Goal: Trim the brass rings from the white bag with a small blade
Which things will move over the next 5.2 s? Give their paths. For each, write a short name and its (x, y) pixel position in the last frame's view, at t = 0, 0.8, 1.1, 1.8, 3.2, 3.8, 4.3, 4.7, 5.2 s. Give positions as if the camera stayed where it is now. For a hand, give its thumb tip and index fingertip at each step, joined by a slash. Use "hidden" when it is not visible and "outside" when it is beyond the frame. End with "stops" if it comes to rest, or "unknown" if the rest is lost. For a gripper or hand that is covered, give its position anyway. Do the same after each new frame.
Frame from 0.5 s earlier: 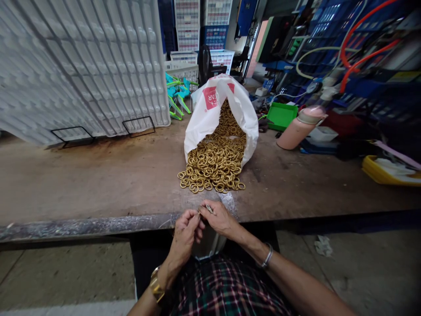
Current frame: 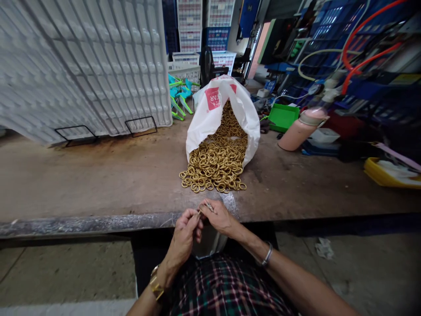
small blade: (209, 207) (202, 215) (202, 208) (209, 191) (208, 199) (208, 201) (208, 199) (199, 210) (209, 192)
brass ring: (199, 213) (197, 212) (197, 217) (190, 218) hidden hidden hidden hidden (189, 227)
left hand: (198, 213)/(200, 219) (197, 212)/(197, 219) (199, 216)/(198, 225) (191, 213)/(191, 214) (199, 203)/(199, 210) (198, 205)/(199, 213) (196, 205)/(196, 211) (195, 205)/(195, 212) (194, 210)/(196, 216)
right hand: (200, 206)/(202, 215) (207, 220)/(200, 217) (210, 211)/(204, 208) (214, 190)/(211, 185) (200, 201)/(201, 208) (200, 201)/(199, 208) (201, 200)/(196, 203) (204, 213)/(199, 210) (212, 194)/(210, 191)

